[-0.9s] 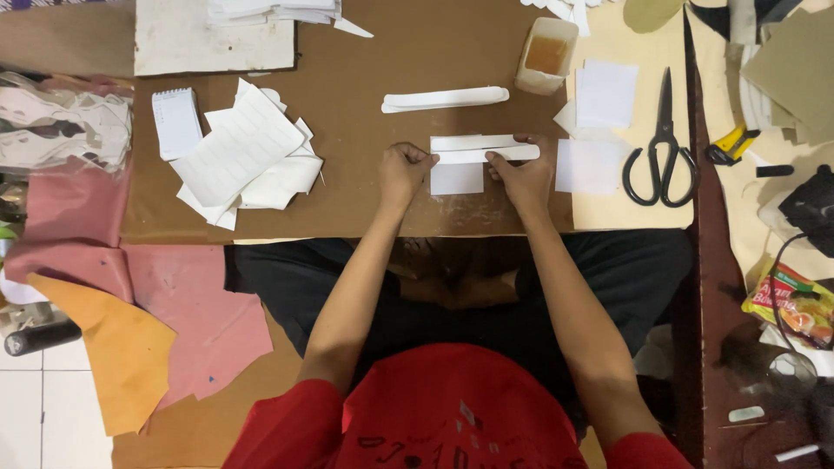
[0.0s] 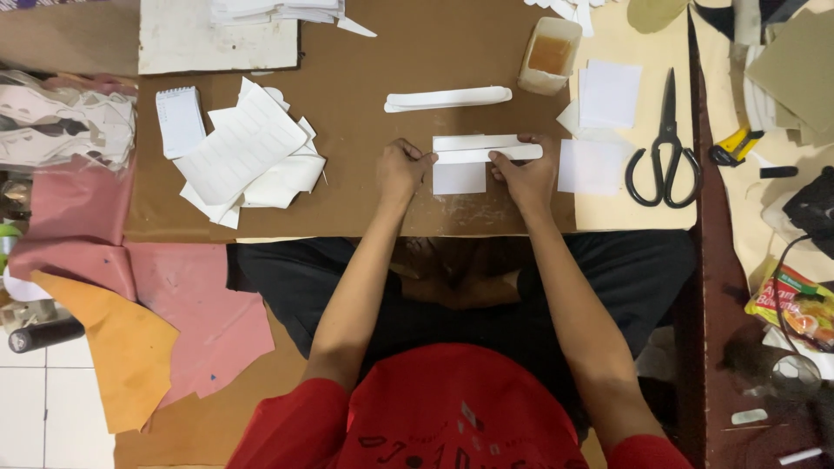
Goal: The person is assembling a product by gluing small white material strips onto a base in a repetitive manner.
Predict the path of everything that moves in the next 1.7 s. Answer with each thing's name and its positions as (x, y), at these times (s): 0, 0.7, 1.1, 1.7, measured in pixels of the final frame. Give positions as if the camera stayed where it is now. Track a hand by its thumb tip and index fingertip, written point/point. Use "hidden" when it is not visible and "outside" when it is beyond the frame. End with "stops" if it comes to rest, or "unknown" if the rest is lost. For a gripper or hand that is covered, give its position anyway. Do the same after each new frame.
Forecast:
right hand: (494, 156)/(520, 143) (498, 158)/(535, 138) (449, 148)/(513, 97) (490, 152)/(554, 95)

